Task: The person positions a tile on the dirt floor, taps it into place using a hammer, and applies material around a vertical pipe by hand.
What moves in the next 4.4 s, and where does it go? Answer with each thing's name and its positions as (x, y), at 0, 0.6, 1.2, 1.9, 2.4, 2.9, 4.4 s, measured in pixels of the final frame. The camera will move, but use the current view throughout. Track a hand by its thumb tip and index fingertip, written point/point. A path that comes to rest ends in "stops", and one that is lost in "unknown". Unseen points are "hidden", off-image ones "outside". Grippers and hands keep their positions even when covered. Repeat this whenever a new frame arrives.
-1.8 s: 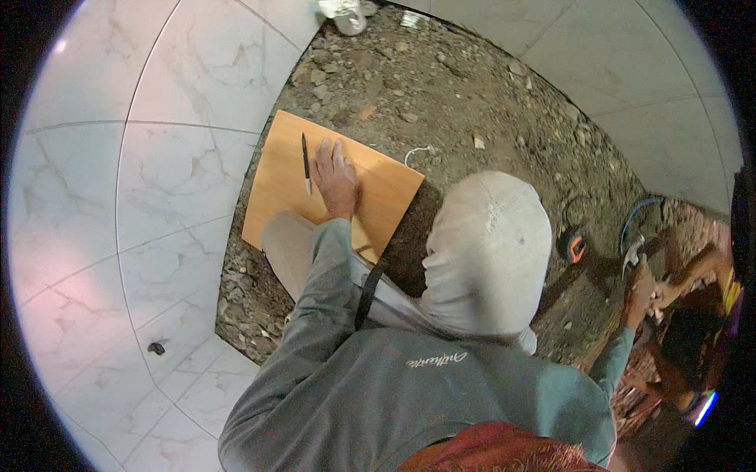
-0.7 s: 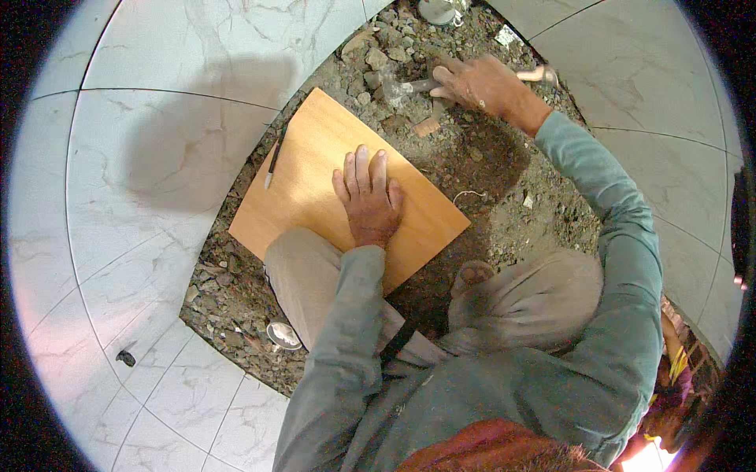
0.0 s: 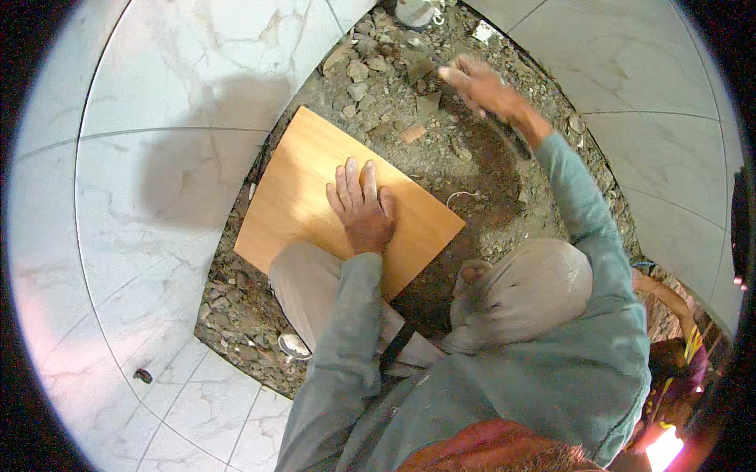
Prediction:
claw hammer with orange and black handle: (475, 101) (439, 81) (441, 86) (494, 98) (528, 112) (529, 111) (527, 117)
left hand: (382, 189)/(369, 163) (381, 190)/(367, 166) (376, 191)/(366, 165) (374, 193)/(360, 168) (413, 61)/(403, 27) outside (435, 1)/outside
right hand: (450, 63)/(458, 71) (465, 34)/(456, 44) (448, 33)/(444, 45) (478, 65)/(485, 68) (514, 106)/(524, 94) stops

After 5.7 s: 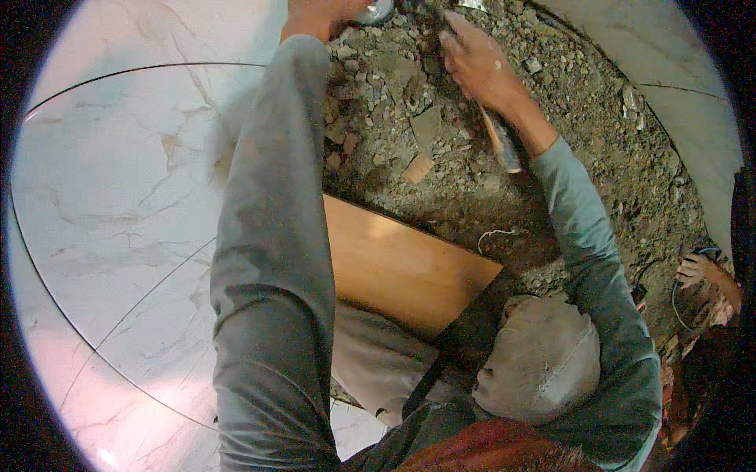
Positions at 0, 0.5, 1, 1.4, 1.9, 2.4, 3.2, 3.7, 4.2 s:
claw hammer with orange and black handle: (475, 83) (561, 98) hidden hidden hidden hidden (570, 115) stops
left hand: outside (386, 8)/(335, 5) (353, 27)/(330, 9) (375, 21)/(354, 13) (375, 24)/(333, 9) (378, 31)/(350, 19) (330, 90)/(321, 91) (330, 87)/(322, 87) (332, 84)/(325, 83)
right hand: (450, 28)/outside (536, 72)/(532, 45) (330, 0)/outside outside outside outside (333, 47)/(329, 32) (343, 57)/(338, 39) (448, 147)/(446, 131)

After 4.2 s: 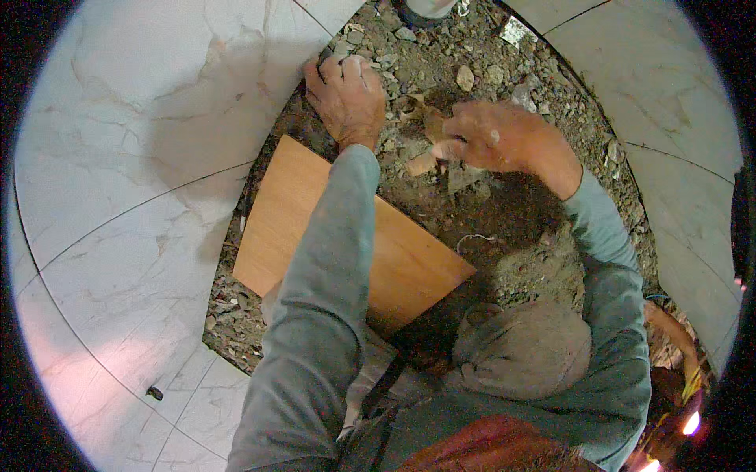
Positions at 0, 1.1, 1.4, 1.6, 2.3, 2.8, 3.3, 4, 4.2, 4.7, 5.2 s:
right hand: (454, 151)/(454, 137) (486, 58)/(500, 53) (441, 35)/(448, 17) (460, 34)/(453, 19) (463, 52)/(457, 37) (495, 32)/(505, 24) (469, 23)/(475, 8) (466, 30)/(472, 26) (464, 26)/(470, 17) (500, 89)/(508, 89) (497, 58)/(504, 51)

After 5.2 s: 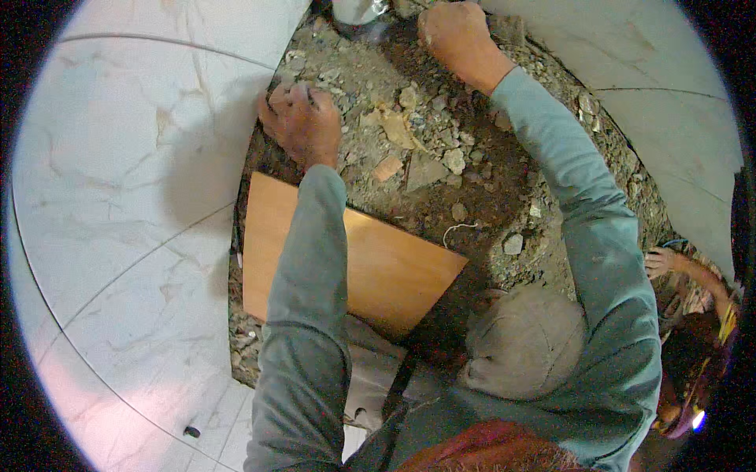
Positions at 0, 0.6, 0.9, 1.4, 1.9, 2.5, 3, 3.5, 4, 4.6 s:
large flat concrete chunk: hidden hidden (449, 41) (473, 118) stops
right hand: (442, 43)/(448, 34) (399, 12)/(401, 12) (475, 43)/(470, 25) outside (406, 2)/outside (398, 22)/(400, 14) (387, 25)/outside (391, 81)/(389, 64) (367, 1)/outside outside

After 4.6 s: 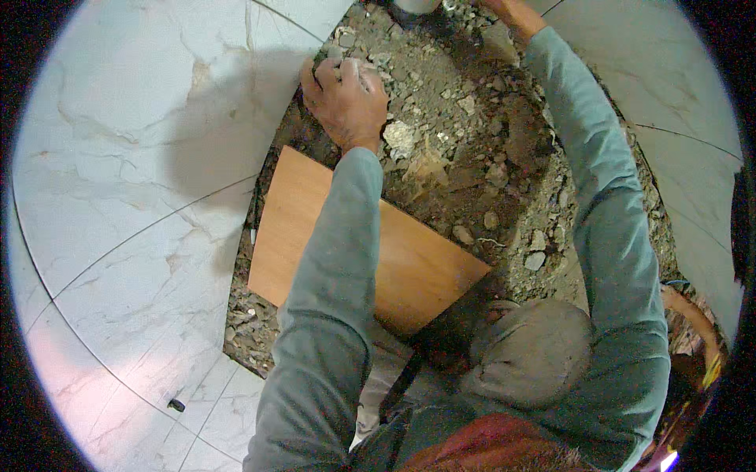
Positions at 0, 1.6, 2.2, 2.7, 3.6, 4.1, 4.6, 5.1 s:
left hand: (363, 68)/(350, 68) (412, 1)/outside (410, 19)/(382, 1) (402, 19)/outside (408, 9)/outside (407, 19)/outside (421, 16)/outside (411, 13)/outside

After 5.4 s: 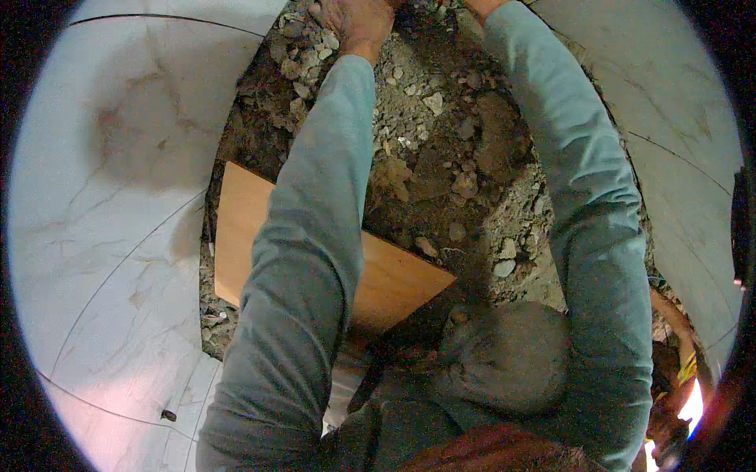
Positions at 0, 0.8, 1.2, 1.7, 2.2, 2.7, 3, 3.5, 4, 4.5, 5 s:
left hand: outside (461, 74)/(458, 62) (545, 206)/(556, 182) (329, 71)/(310, 43) stops
right hand: outside outside outside outside (335, 24)/(333, 3) (368, 31)/(371, 19) (342, 36)/(338, 17) (358, 26)/(364, 12) (363, 41)/(371, 23) (360, 45)/(355, 21) (364, 31)/(365, 16)

